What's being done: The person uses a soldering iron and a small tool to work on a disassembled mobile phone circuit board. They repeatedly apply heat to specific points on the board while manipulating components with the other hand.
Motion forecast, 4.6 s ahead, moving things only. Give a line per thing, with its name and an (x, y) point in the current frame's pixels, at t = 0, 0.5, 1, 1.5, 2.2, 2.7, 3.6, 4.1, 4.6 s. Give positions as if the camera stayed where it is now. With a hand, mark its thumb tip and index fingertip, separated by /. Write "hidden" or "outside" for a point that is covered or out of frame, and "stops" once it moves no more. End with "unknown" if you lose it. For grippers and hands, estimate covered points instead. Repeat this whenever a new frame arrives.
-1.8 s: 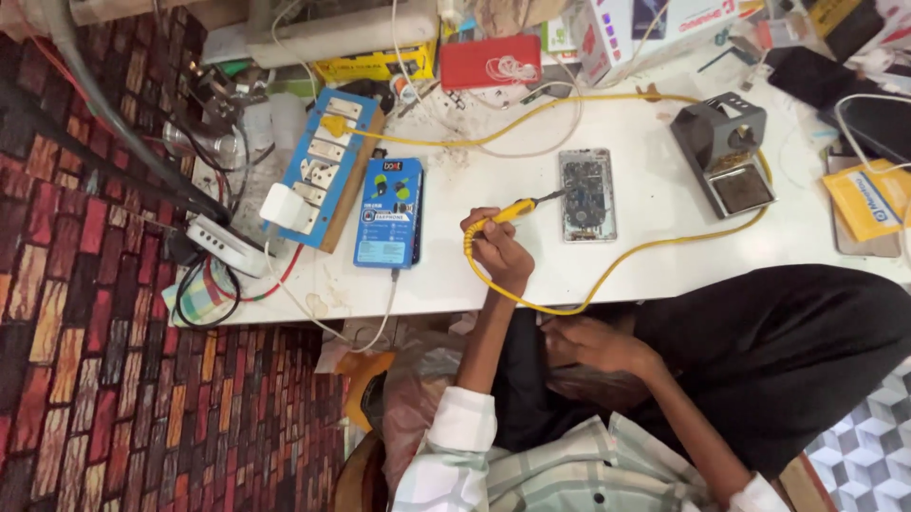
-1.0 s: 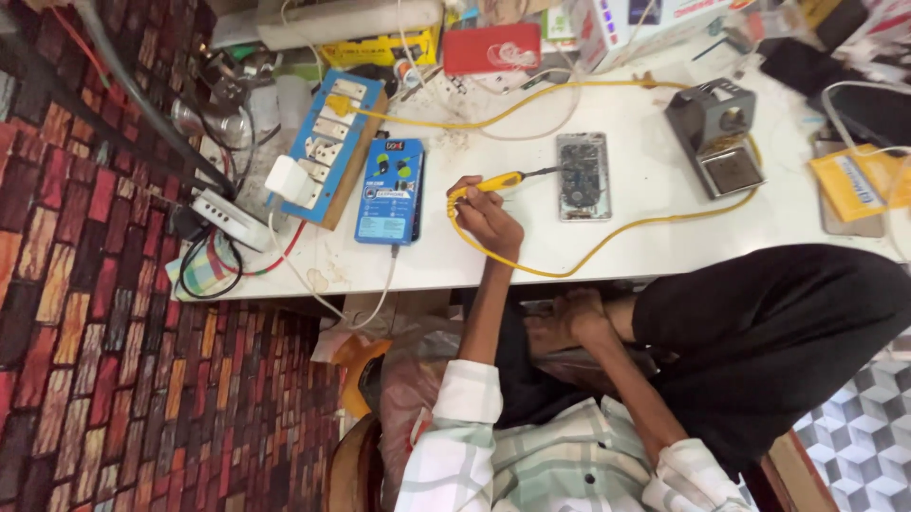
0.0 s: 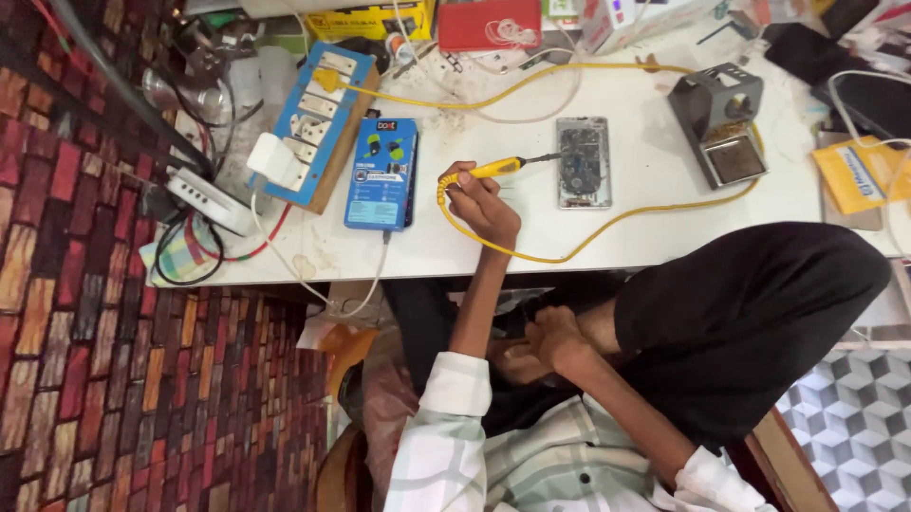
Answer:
yellow soldering iron: (500, 166) (502, 164) (513, 173) (513, 180) (610, 204) (686, 177) (646, 150) (640, 157) (629, 153)
thin metal tweezers: hidden (507, 198) (507, 198) hidden hidden hidden hidden (504, 164) (499, 155)
left hand: (463, 176)/(476, 170) (461, 176)/(474, 172) (473, 184)/(484, 178) (470, 190)/(480, 185) (634, 235)/(624, 218) (564, 155)/(543, 151) (512, 173)/(498, 170) (491, 137)/(497, 126) (486, 140)/(492, 129)
right hand: (522, 348)/(540, 338) (541, 366)/(541, 349) (554, 353)/(548, 329) (554, 323)/(547, 309) (602, 213)/(612, 183) (675, 169)/(688, 165) (641, 137)/(636, 144) (637, 142)/(633, 143) (631, 143)/(628, 143)

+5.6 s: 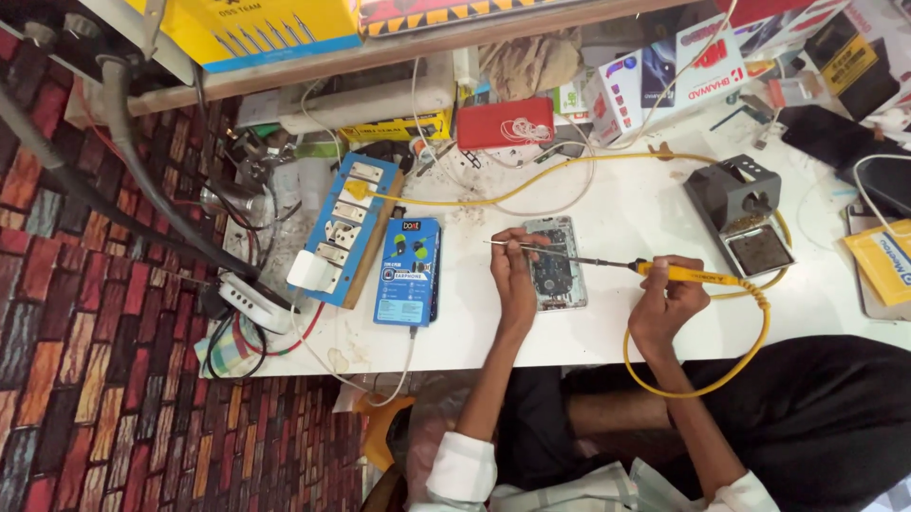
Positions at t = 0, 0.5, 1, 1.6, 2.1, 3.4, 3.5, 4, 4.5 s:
left hand: (514, 239)/(526, 235) (510, 232)/(523, 233) (524, 237)/(536, 240) (530, 235)/(539, 243) stops

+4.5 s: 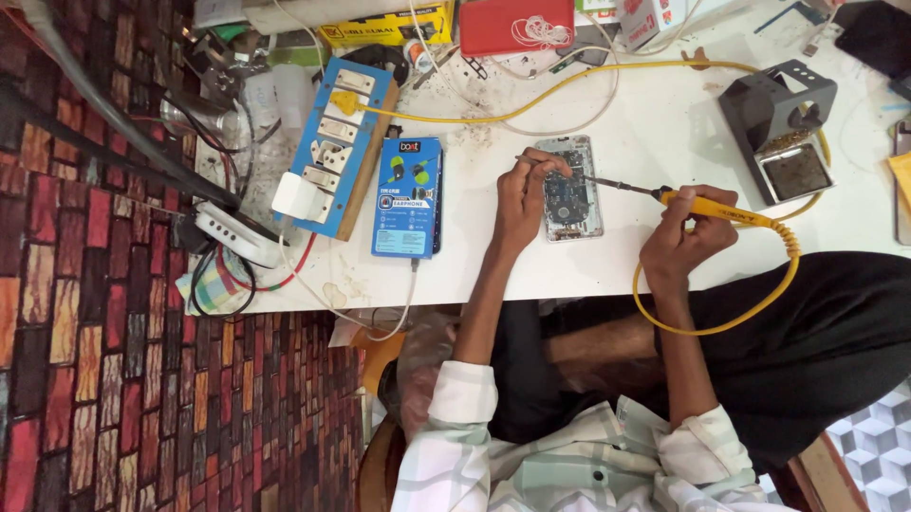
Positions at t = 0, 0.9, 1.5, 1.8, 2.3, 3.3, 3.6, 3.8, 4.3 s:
thin metal tweezers: (544, 165) (542, 168) (531, 169) (526, 175) (517, 186) (525, 200) stops
left hand: (546, 159)/(558, 169) (532, 168)/(550, 165) (517, 163)/(535, 160) (545, 152)/(561, 145) (508, 212)/(547, 192) (495, 344)/(488, 334) (434, 370)/(443, 360) (432, 394)/(441, 382) (485, 383)/(475, 370)
right hand: (687, 185)/(682, 191) (681, 183)/(678, 189) (674, 186)/(672, 193) (669, 182)/(668, 188) (657, 180)/(659, 192) (669, 178)/(667, 190) (661, 176)/(662, 189) (658, 176)/(662, 187) (666, 182)/(669, 197)

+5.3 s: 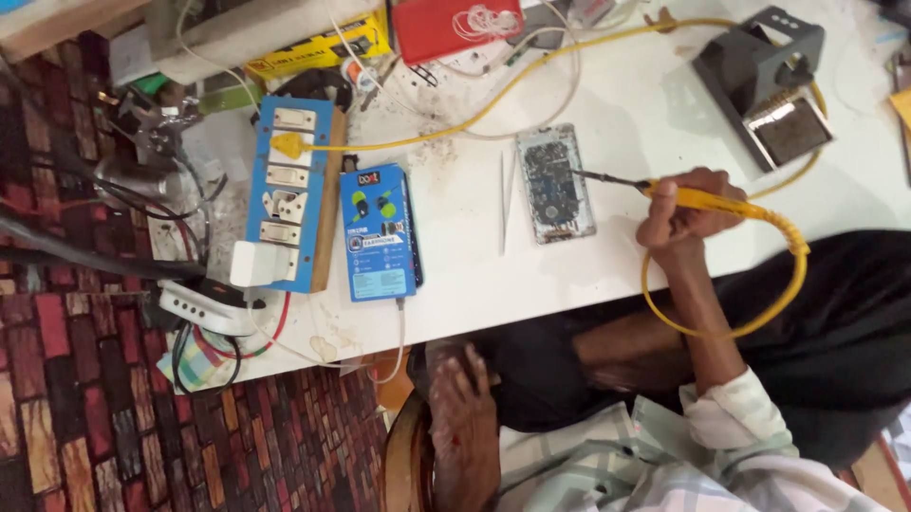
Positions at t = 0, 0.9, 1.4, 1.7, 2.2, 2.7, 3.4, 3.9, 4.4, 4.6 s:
yellow soldering iron: (672, 193) (702, 278) (693, 224) (659, 199) (642, 189) (646, 183) (646, 192) (649, 189) stops
left hand: (480, 405)/(464, 370) (489, 375)/(487, 355) (487, 369)/(487, 349) (490, 373)/(491, 353) (487, 379)/(484, 357) (489, 382)/(488, 360) (488, 403)/(477, 374) (471, 285)/(458, 269) (479, 293)/(468, 290) (483, 291)/(464, 289)
right hand: (667, 174)/(673, 191) (699, 280)/(715, 267) (694, 223)/(701, 215) (655, 196)/(661, 192) (637, 183)/(638, 184) (636, 173)/(635, 172) (637, 181)/(636, 178) (652, 186)/(651, 178) (663, 182)/(664, 176) (662, 186)/(664, 178)

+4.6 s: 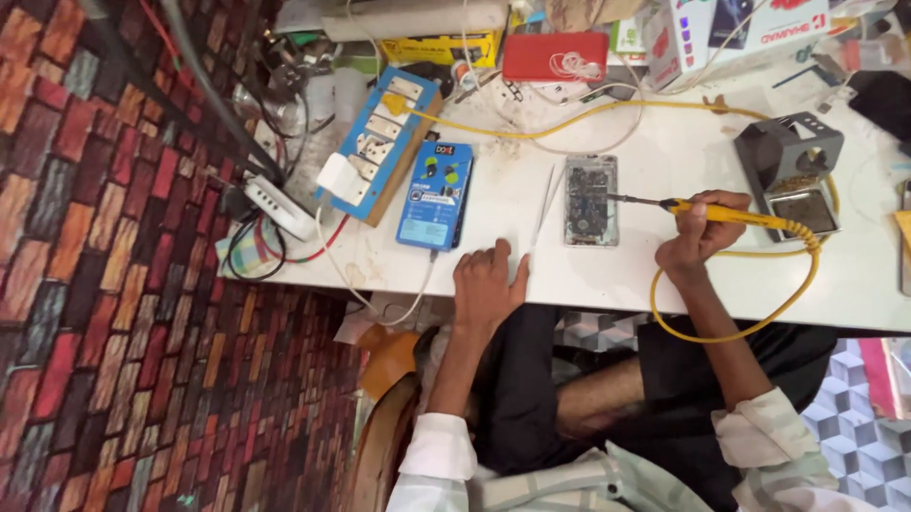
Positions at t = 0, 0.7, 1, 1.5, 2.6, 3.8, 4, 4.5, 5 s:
yellow soldering iron: (695, 209) (718, 205) (714, 212) (710, 215) (749, 229) (711, 235) (711, 240) (720, 225) (719, 213)
disassembled phone with exposed circuit board: (591, 201) (599, 196) (598, 198) (601, 200) (599, 201) (590, 235) (593, 235) (595, 227) (581, 218)
thin metal tweezers: (547, 203) (547, 203) (547, 203) (547, 203) (520, 246) (495, 239) (498, 242) (497, 238) (483, 232)
left hand: (523, 261)/(506, 257) (584, 245)/(581, 212) (580, 242)/(581, 220) (551, 219)/(537, 207) (597, 219)/(565, 211) (550, 240)/(546, 228) (550, 240)/(546, 228) (574, 262)/(541, 212) (554, 243)/(532, 214)
right hand: (701, 206)/(703, 203) (725, 202)/(722, 204) (722, 202)/(722, 205) (718, 207)/(716, 211) (764, 223)/(761, 222) (726, 231)/(730, 229) (719, 232)/(724, 233) (736, 217)/(735, 218) (736, 205)/(734, 206)

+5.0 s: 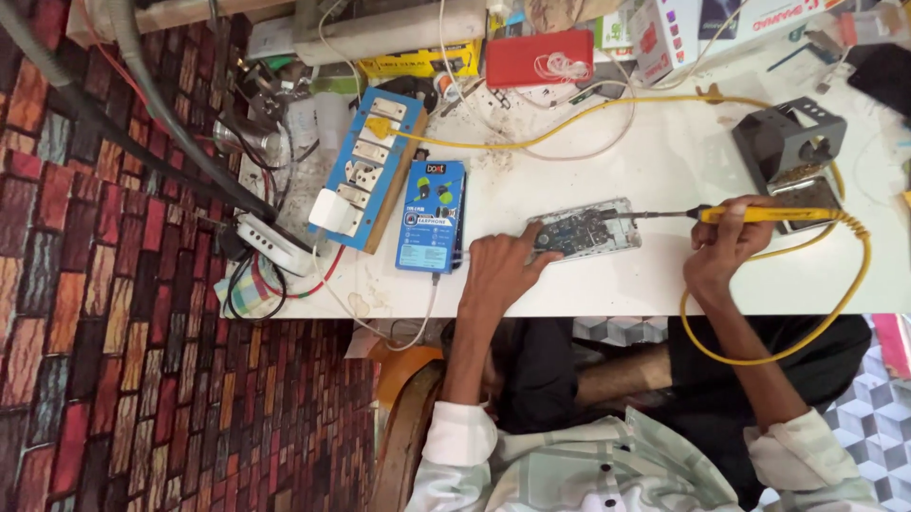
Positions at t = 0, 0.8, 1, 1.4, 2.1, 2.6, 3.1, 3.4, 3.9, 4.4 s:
yellow soldering iron: (723, 215) (728, 219) (713, 220) (704, 223) (703, 223) (709, 224) stops
thin metal tweezers: (487, 253) (532, 229) (514, 222) (522, 203) (540, 199) (540, 204) (555, 219) stops
left hand: (559, 257)/(534, 227) (560, 225)/(548, 198) (496, 205)/(501, 176) (503, 187)/(508, 169) (527, 179)/(538, 164) (532, 189)/(546, 174) (557, 206)/(560, 196) (557, 209)/(562, 206) stops
right hand: (740, 207)/(737, 206) (745, 208)/(748, 208) (723, 207)/(723, 212) (712, 211)/(709, 217) (711, 211)/(705, 217) (715, 212)/(704, 224) (721, 207)/(718, 212) stops

